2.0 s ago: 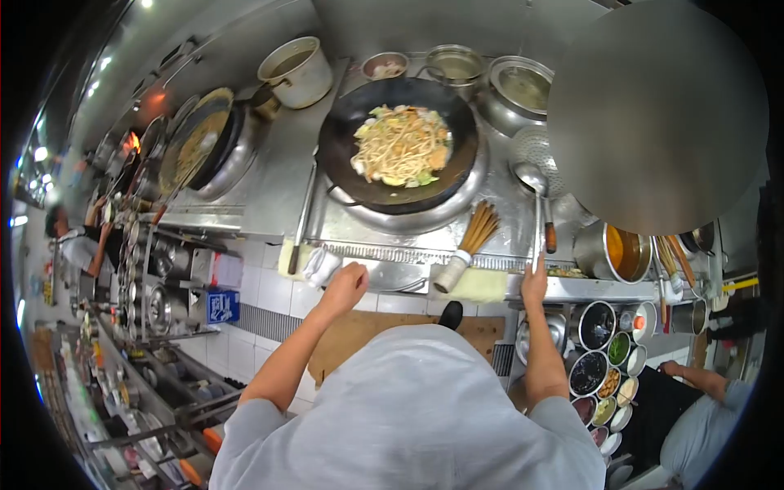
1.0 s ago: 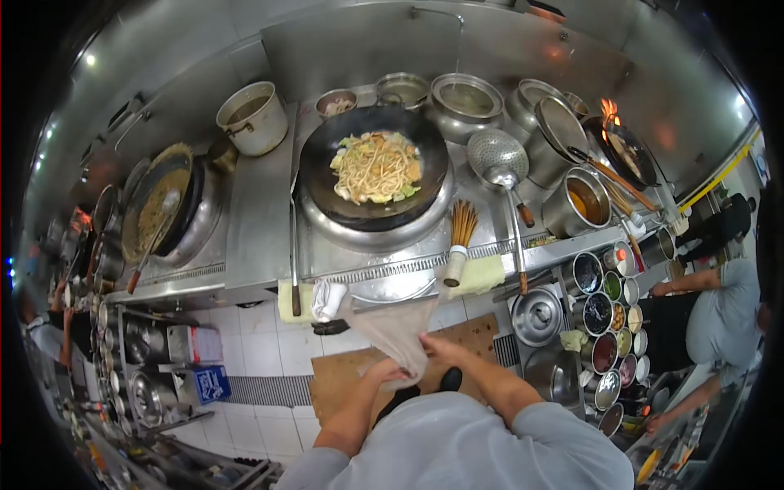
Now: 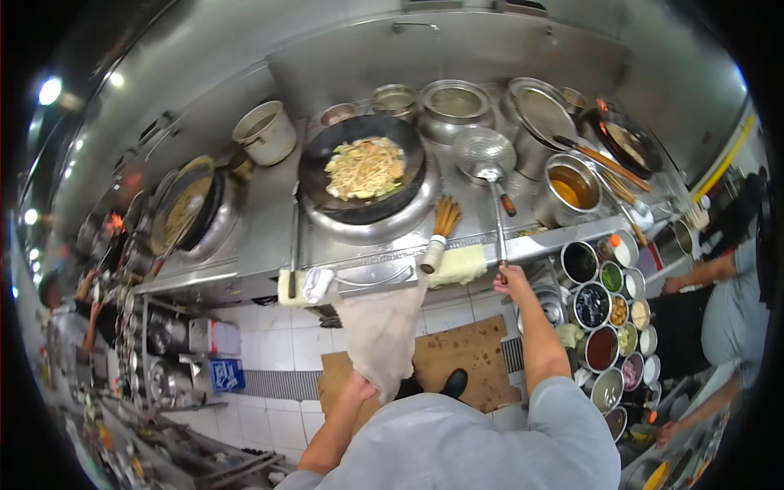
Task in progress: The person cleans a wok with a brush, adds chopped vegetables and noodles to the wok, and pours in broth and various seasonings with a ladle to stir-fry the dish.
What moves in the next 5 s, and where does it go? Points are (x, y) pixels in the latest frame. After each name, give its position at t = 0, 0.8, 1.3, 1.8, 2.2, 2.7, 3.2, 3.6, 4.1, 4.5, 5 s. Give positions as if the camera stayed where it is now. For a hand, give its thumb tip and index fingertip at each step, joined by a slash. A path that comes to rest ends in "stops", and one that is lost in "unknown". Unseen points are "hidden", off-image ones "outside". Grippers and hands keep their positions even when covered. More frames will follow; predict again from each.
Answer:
long steel ladle with wooden grip: (496, 211) (311, 286) (342, 260) (343, 266) (349, 271) (384, 254) (470, 142) (584, 250) (597, 308) (590, 297) (603, 295)
thin beige cloth: (381, 331) (383, 318) (378, 313) (384, 309) (380, 299) (366, 304) (386, 319) (375, 293) hidden hidden hidden
left hand: (369, 344)/(388, 341) (358, 306)/(361, 299) (363, 296)/(367, 294) (367, 295)/(367, 295) (361, 281)/(360, 280) (381, 311)/(380, 304) (383, 371)/(384, 367) (345, 358)/(347, 359) (374, 381)/(375, 385) (384, 388)/(385, 392) (393, 390)/(395, 393)
right hand: (500, 263)/(505, 265) (406, 351)/(406, 341) (374, 308)/(375, 293) (399, 344)/(400, 335) (414, 360)/(423, 357) (386, 310)/(390, 307) (441, 183)/(446, 182) (548, 295)/(551, 296) (589, 325)/(598, 315) (580, 315)/(595, 304) (596, 309)/(599, 300)

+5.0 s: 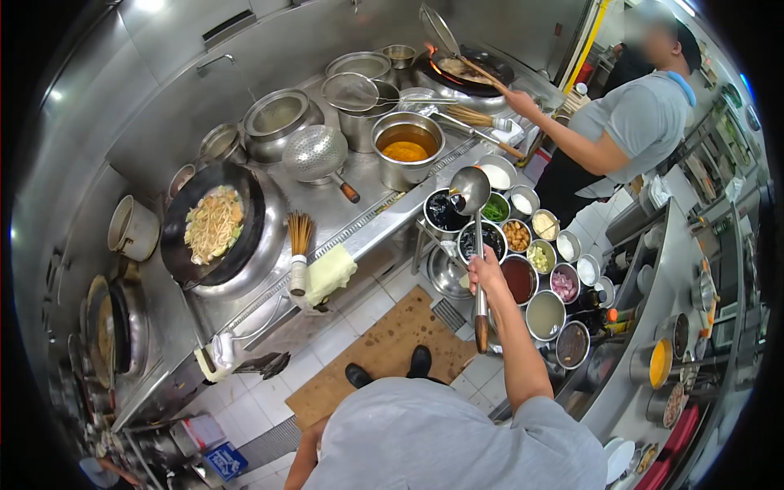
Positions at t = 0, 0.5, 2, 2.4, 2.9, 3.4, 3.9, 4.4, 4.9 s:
long steel ladle with wooden grip: (478, 235) (488, 227) (247, 194) (462, 267) (487, 291) (484, 288) (472, 283) (231, 227) (208, 215)
left hand: (335, 411)/(339, 412) (319, 407)/(319, 403) (283, 400)/(288, 401) (278, 351)/(280, 349) (313, 377)/(315, 372) (300, 382)/(301, 378) (292, 380)/(294, 375) (272, 389)/(275, 386) (304, 431)/(308, 434)
right hand: (473, 255)/(476, 243) (482, 250)/(482, 239) (253, 222)/(257, 204) (445, 292)/(454, 278) (473, 311)/(492, 297) (471, 303)/(478, 294) (467, 294)/(468, 294) (240, 251)/(244, 232) (211, 226)/(214, 219)

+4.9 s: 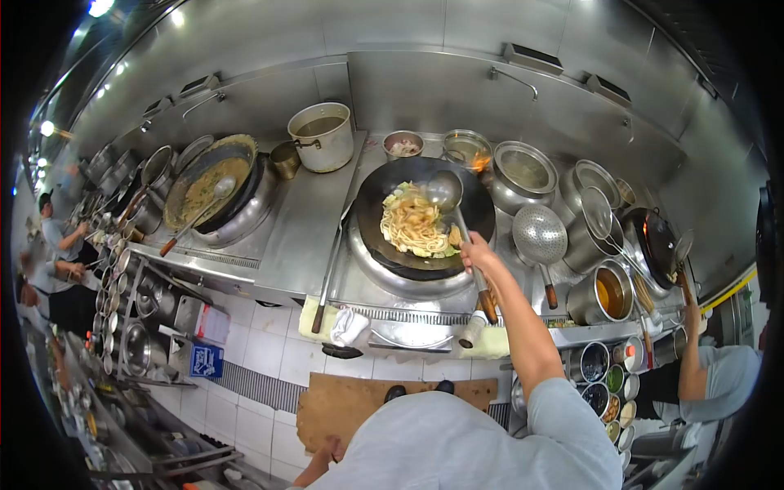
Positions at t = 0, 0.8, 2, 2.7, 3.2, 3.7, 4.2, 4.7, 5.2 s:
long steel ladle with wooden grip: (462, 227) (493, 238) (471, 403) (502, 441) (475, 441) (461, 438) (495, 448) (540, 448) (542, 447)
dark sauce bottle with orange cap: hidden hidden outside outside (509, 444) (502, 446) (536, 464) outside outside
left hand: (341, 432)/(341, 437) (409, 363)/(417, 361) (460, 409)/(460, 404) (480, 454)/(481, 449) (454, 452)/(453, 450) (442, 450)/(446, 445) (469, 459)/(474, 455) (512, 468)/(517, 461) (522, 468)/(524, 460)
right hand: (460, 240)/(461, 233) (482, 259)/(484, 254) outside outside (504, 457)/(520, 447) (502, 456)/(513, 450) (526, 475)/(546, 464) outside outside

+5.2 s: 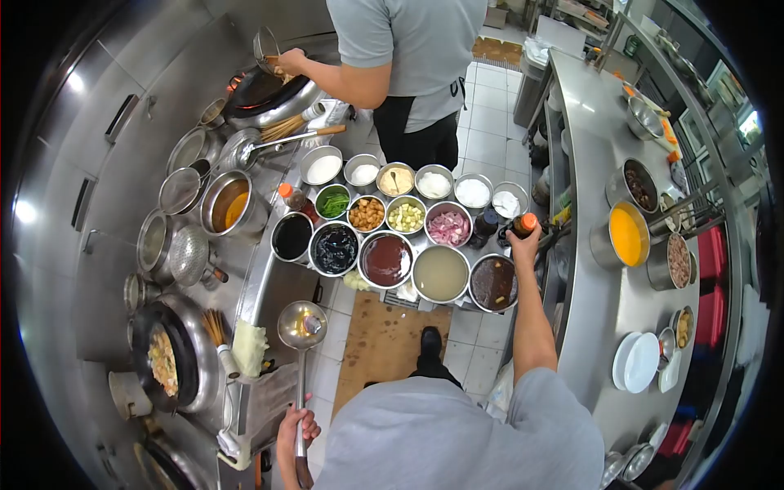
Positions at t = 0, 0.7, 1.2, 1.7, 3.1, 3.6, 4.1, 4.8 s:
long steel ladle with wooden grip: (301, 371) (294, 373) (277, 390) (265, 404) (329, 294) (324, 259) (310, 234) (326, 228)
dark sauce bottle with grey-black cap: (485, 227) (489, 226) (417, 262) (297, 338) (491, 221) stops
left hand: (303, 408)/(309, 394) (300, 413)/(305, 398) (282, 424)/(288, 408) (277, 436)/(278, 421) (317, 349)/(328, 329) (311, 306)/(323, 291) (294, 278)/(308, 264) (310, 273)/(323, 259)
right hand: (508, 227)/(533, 214) (477, 224)/(499, 208) (383, 275)/(412, 232) (294, 358)/(286, 334) (480, 213)/(502, 198) (441, 181)/(449, 167) (384, 159)/(392, 162) (418, 172)/(413, 170)

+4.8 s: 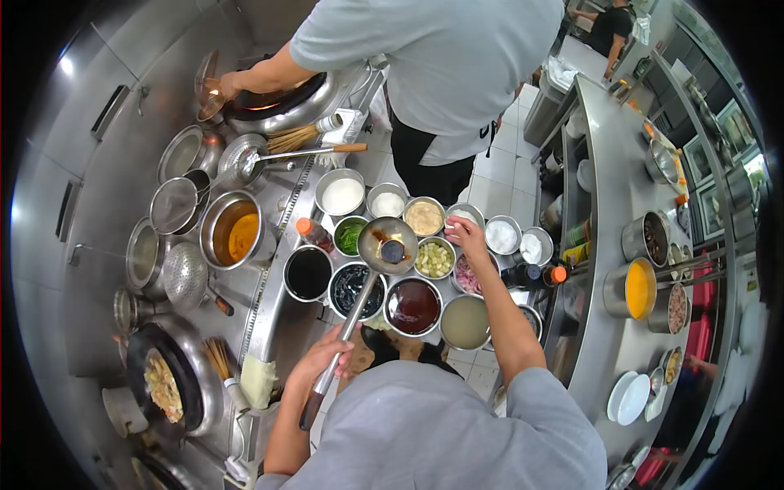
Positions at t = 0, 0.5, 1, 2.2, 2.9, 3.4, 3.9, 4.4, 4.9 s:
small metal seasoning spoon: (443, 225) (455, 219) (445, 230) (440, 225) (433, 212) (436, 213) (436, 212) (446, 219) (443, 219)
right hand: (457, 219)/(450, 215) (469, 216)/(462, 213) (461, 228)/(453, 225) (455, 209)/(454, 212) (442, 213)/(439, 210) (442, 214)/(442, 215) (441, 206)/(443, 207) (463, 211)/(457, 212) (454, 213)/(453, 211)

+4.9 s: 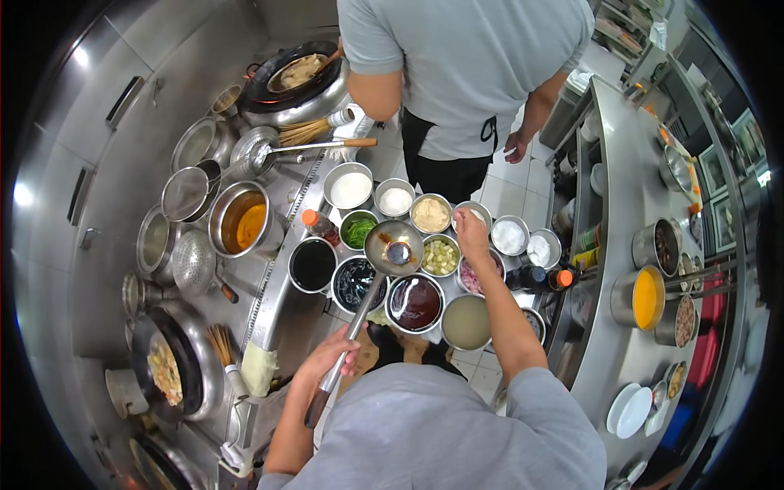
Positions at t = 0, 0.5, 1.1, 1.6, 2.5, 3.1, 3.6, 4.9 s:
small metal seasoning spoon: (448, 216) (452, 242) (459, 218) (455, 215) (464, 219) (470, 215) (486, 217) (477, 231)
right hand: (459, 210)/(459, 209) (466, 241)/(463, 233) (470, 211)/(468, 210) (466, 209)/(464, 209) (480, 213)/(476, 213) (496, 216)/(489, 212) (497, 216)/(495, 215) (501, 231)/(498, 230)

